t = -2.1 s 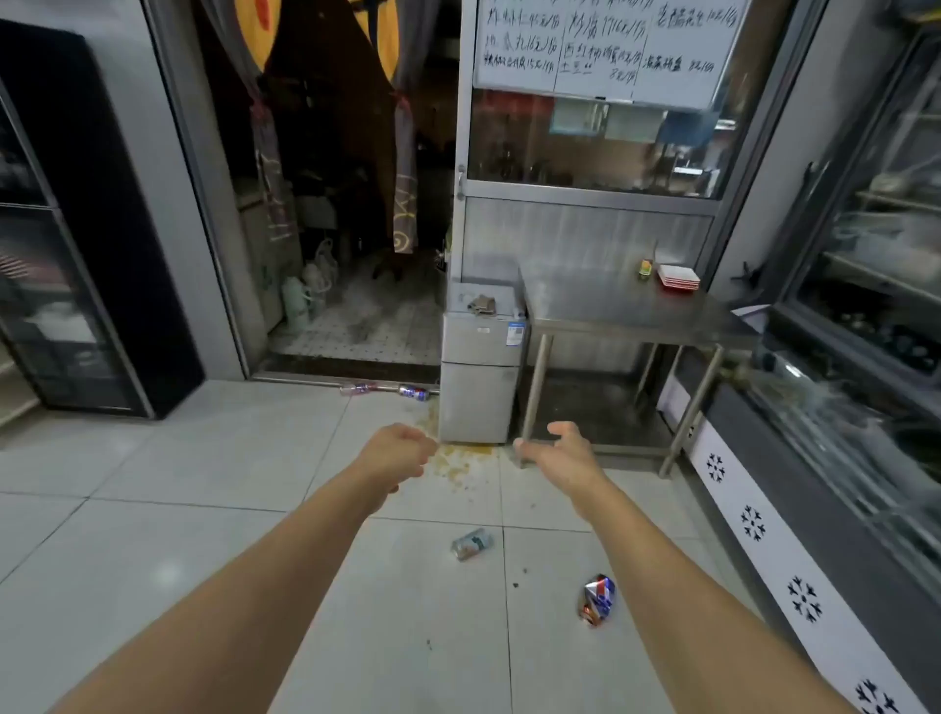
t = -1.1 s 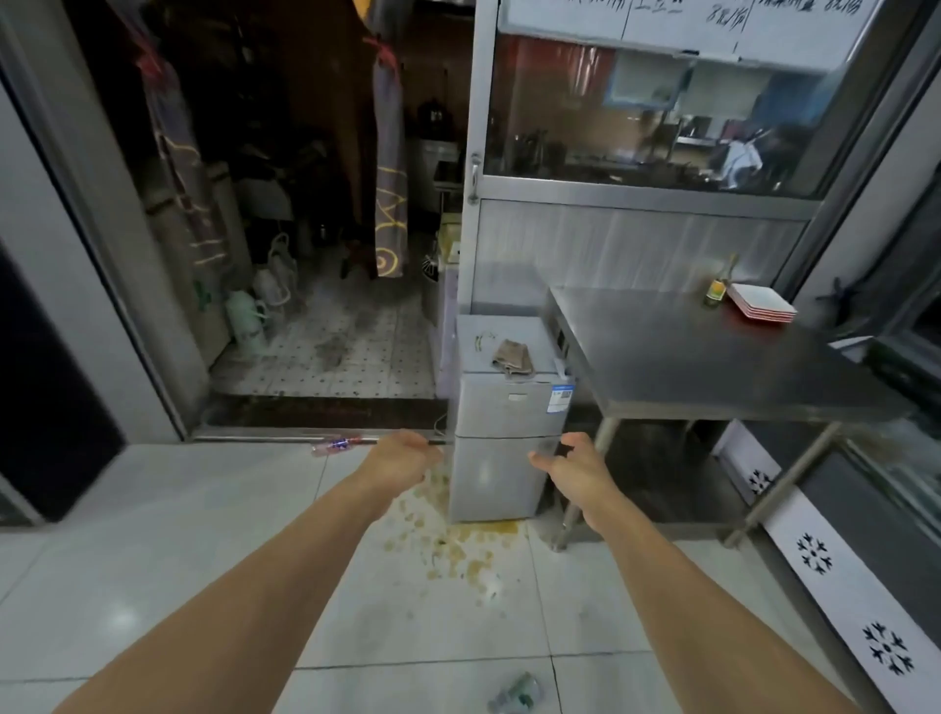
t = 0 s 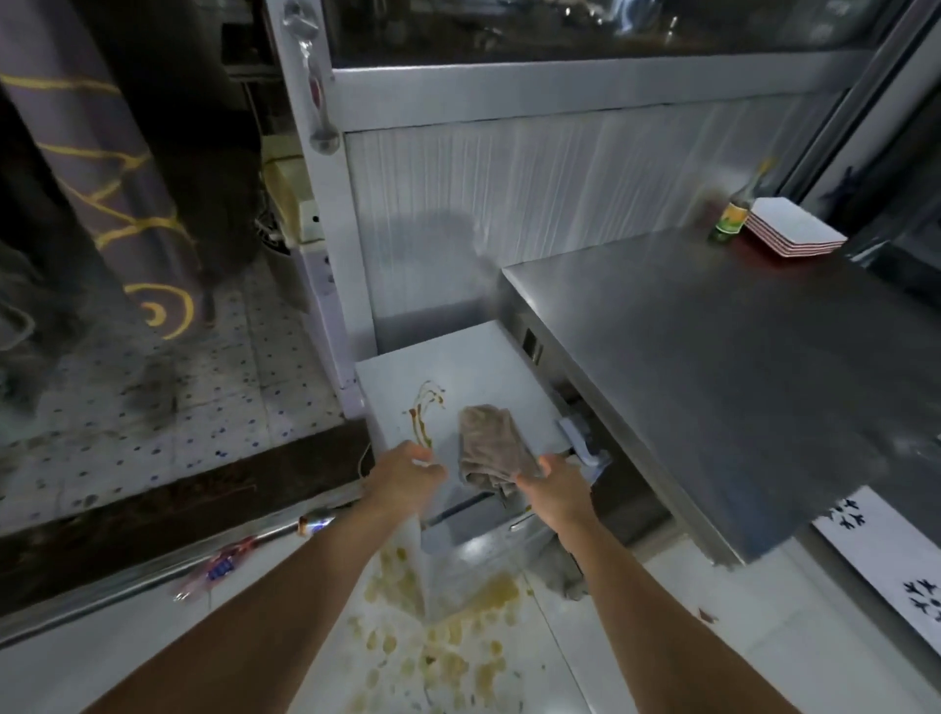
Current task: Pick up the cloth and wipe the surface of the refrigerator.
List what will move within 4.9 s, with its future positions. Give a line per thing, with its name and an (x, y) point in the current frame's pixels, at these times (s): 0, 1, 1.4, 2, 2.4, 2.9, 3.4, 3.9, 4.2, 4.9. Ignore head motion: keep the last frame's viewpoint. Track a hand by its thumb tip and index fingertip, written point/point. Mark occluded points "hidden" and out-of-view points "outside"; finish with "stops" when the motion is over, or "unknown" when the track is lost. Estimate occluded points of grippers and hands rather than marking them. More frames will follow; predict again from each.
gray-brown cleaning cloth: (493, 448) (486, 389) (451, 361) (419, 370) (420, 332) (411, 353) (374, 366) (391, 358) (448, 338) (481, 329)
left hand: (440, 465)/(432, 455) (477, 363)/(478, 356) (435, 291)/(434, 302) (392, 350)/(403, 340) (364, 349)/(376, 325) (351, 366)/(360, 345) (343, 370)/(354, 346) (358, 362)/(369, 345) (377, 362)/(383, 338) (428, 351)/(437, 338)
right hand: (517, 471)/(534, 460) (506, 366)/(505, 359) (495, 358)/(485, 344) (423, 365)/(442, 362) (410, 346)/(426, 324) (392, 364)/(404, 338) (356, 386)/(357, 355) (379, 369)/(387, 345) (434, 344)/(441, 327) (463, 336)/(473, 317)

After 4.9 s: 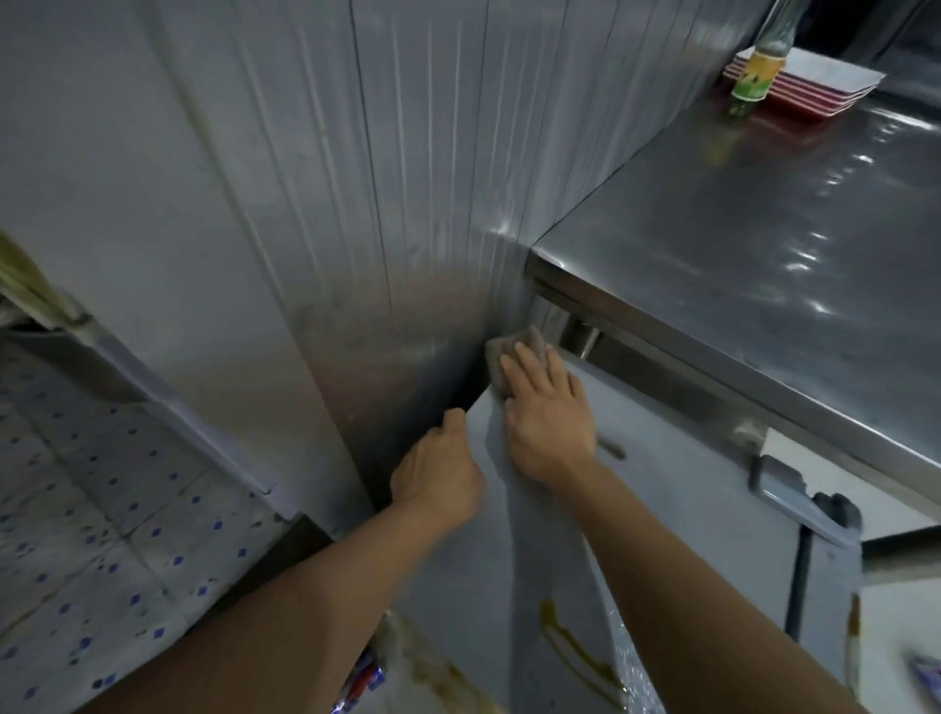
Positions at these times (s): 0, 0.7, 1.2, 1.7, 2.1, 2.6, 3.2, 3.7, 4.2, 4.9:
gray-brown cleaning cloth: (520, 362) (680, 421) (639, 409) (545, 413) (574, 480) (575, 543) (522, 574) (482, 570) (560, 610) (804, 638)
left hand: (468, 452)/(463, 415) (466, 451)/(463, 390) (472, 445)/(465, 389) (451, 488)/(449, 422) (416, 535)/(430, 461) (411, 539)/(426, 471) (372, 563)/(401, 494) (362, 607)/(388, 521) (449, 643)/(469, 551) (602, 672)/(606, 582)
right hand: (510, 394)/(505, 349) (651, 443)/(678, 404) (607, 436)/(630, 383) (514, 456)/(523, 393) (534, 522)/(553, 449) (522, 583)/(558, 507) (428, 612)/(505, 542) (451, 661)/(458, 565) (509, 685)/(528, 596) (742, 674)/(783, 603)

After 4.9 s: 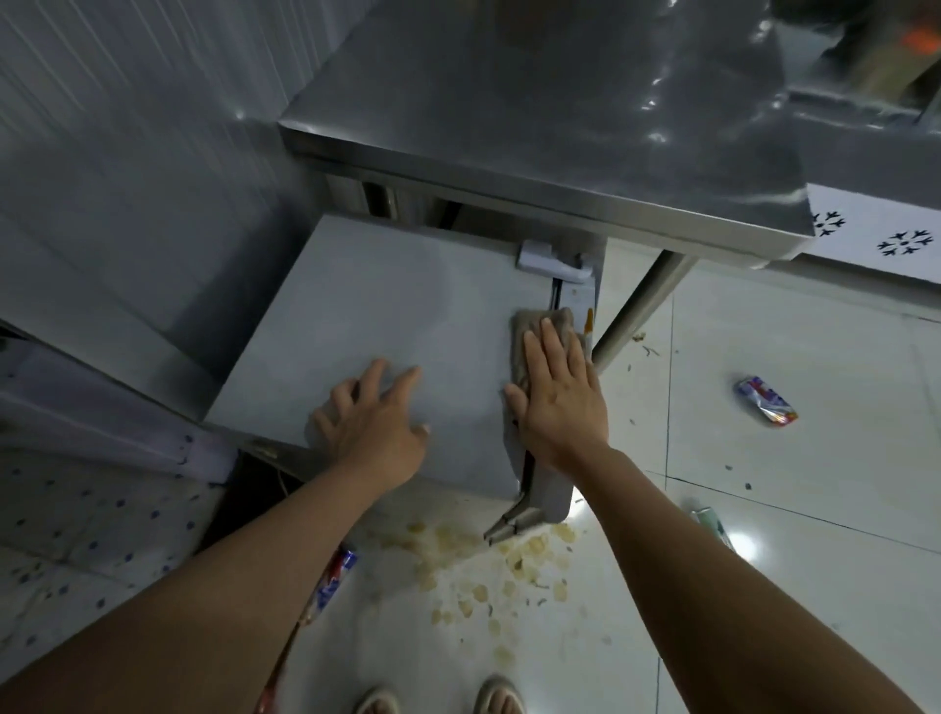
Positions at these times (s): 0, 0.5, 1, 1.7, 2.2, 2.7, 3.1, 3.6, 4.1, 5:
gray-brown cleaning cloth: (545, 342) (482, 306) (462, 274) (491, 236) (462, 231) (497, 244) (507, 267) (589, 284) (590, 295) (561, 257)
left hand: (426, 419)/(416, 363) (376, 389)/(389, 335) (372, 361)/(382, 317) (395, 321)/(418, 268) (396, 321)/(408, 260) (404, 320)/(415, 271) (438, 345)/(457, 294) stops
right hand: (511, 379)/(535, 329) (451, 345)/(457, 297) (426, 305)/(440, 261) (458, 255)/(478, 217) (433, 255)/(438, 218) (464, 266)/(493, 226) (482, 299)/(491, 250) (556, 322)/(587, 278) (556, 323)/(587, 281) (541, 290)/(554, 244)

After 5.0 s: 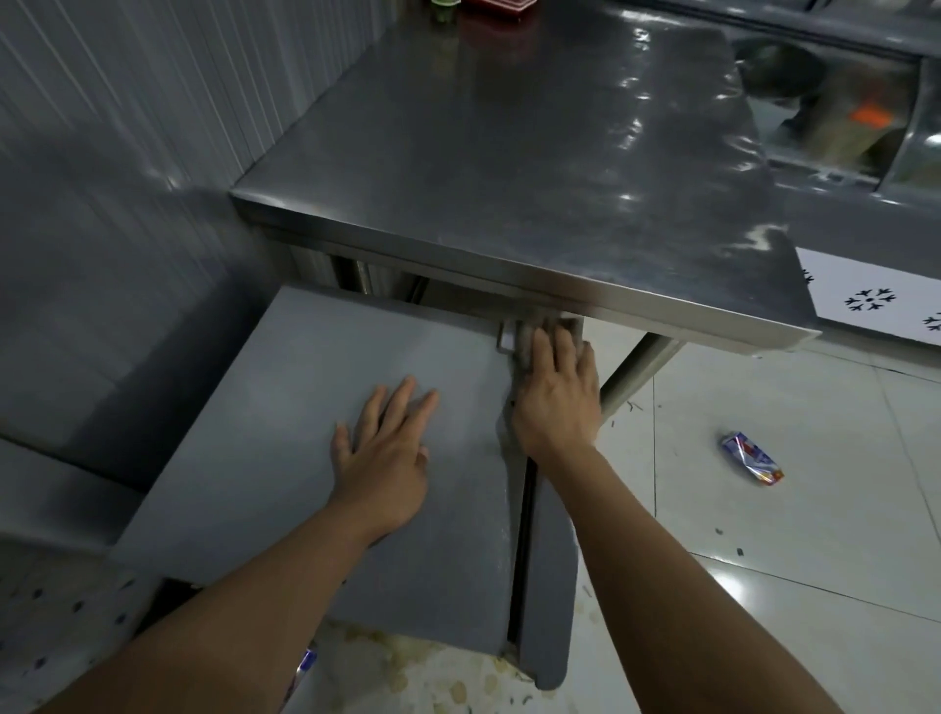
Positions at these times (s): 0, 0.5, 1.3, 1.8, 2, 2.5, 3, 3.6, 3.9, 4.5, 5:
gray-brown cleaning cloth: (547, 342) (577, 355) (563, 509) (490, 439) (417, 496) (544, 612) (312, 560) (287, 568) (221, 593) (138, 595) (216, 594)
left hand: (411, 442)/(430, 386) (414, 440)/(431, 382) (415, 451)/(427, 393) (357, 512)/(363, 439) (339, 514)/(358, 443) (268, 576)/(290, 513) (136, 592)/(177, 520) (128, 585)/(141, 525) (153, 577)/(115, 544) (144, 573)/(98, 553) (155, 613)/(113, 604)
right hand: (526, 377)/(539, 326) (552, 395)/(591, 346) (514, 568)/(551, 500) (455, 474)/(473, 417) (397, 556)/(392, 482) (506, 674)/(529, 602) (269, 601)/(285, 526) (278, 600)/(259, 542) (210, 618)/(184, 566) (132, 615)/(87, 572) (256, 620)/(208, 586)

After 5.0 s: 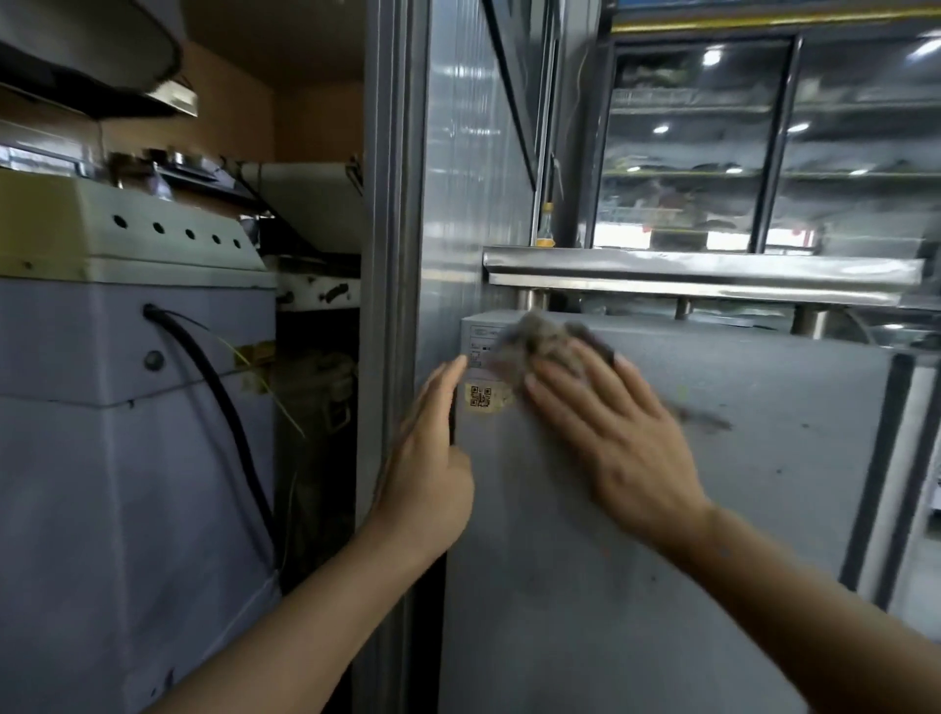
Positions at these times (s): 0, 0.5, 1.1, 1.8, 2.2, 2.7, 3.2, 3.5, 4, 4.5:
gray-brown cleaning cloth: (551, 361) (612, 416) (743, 344) (833, 493) (916, 383) (906, 403) (835, 522) (737, 609) (675, 537) (626, 492)
left hand: (448, 441)/(465, 346) (515, 414)/(531, 318) (596, 386)/(588, 326) (747, 445)/(758, 343) (733, 461)/(744, 346) (730, 464)/(739, 352) (640, 626)/(669, 500) (641, 622)/(667, 501) (580, 625)/(557, 491) (532, 618)/(506, 495)
right hand: (577, 424)/(535, 368) (643, 489)/(596, 419) (713, 413)/(728, 337) (793, 556)/(819, 481) (880, 457)/(916, 381) (837, 466)/(899, 403) (776, 566)/(823, 501) (720, 679)/(712, 610) (670, 611)/(651, 545) (614, 559)/(603, 492)

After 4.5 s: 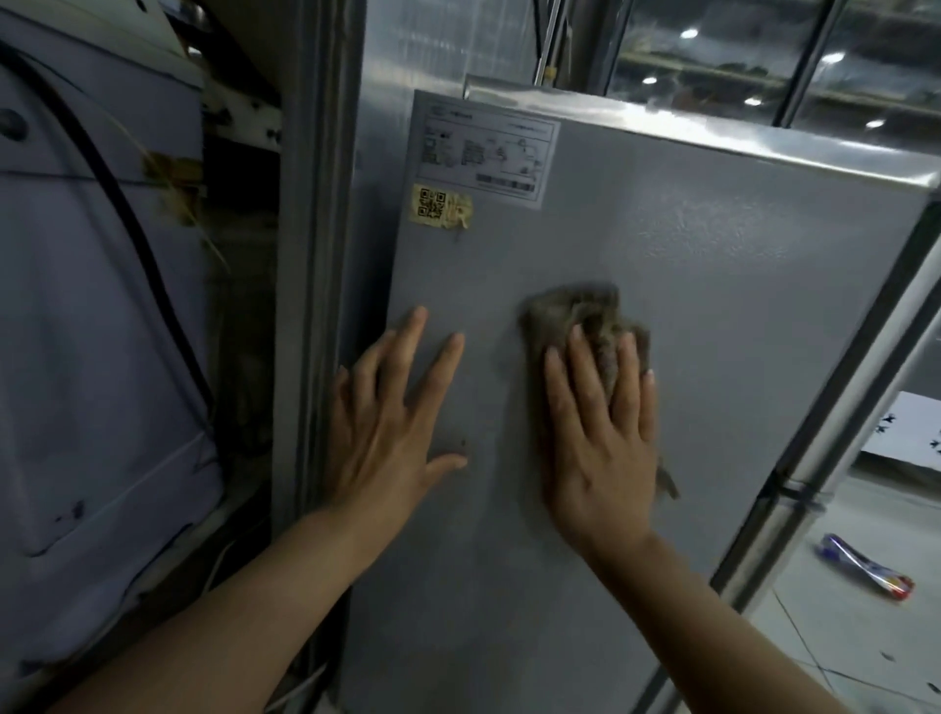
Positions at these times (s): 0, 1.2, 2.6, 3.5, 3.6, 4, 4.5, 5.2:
gray-brown cleaning cloth: (585, 342) (396, 433) (465, 540) (688, 450) (699, 475) (745, 466) (648, 643) (609, 535)
left hand: (462, 469)/(449, 336) (374, 488)/(322, 382) (414, 519)/(360, 428) (451, 516)/(357, 435) (450, 514)/(360, 433) (448, 514)/(359, 439) (439, 557)/(356, 491) (431, 573)/(352, 509)
right hand: (559, 412)/(560, 339) (415, 488)/(378, 442) (494, 594)/(451, 551) (708, 514)/(682, 452) (693, 543)/(677, 487) (737, 532)/(741, 473) (651, 709)/(632, 655) (606, 582)/(598, 548)

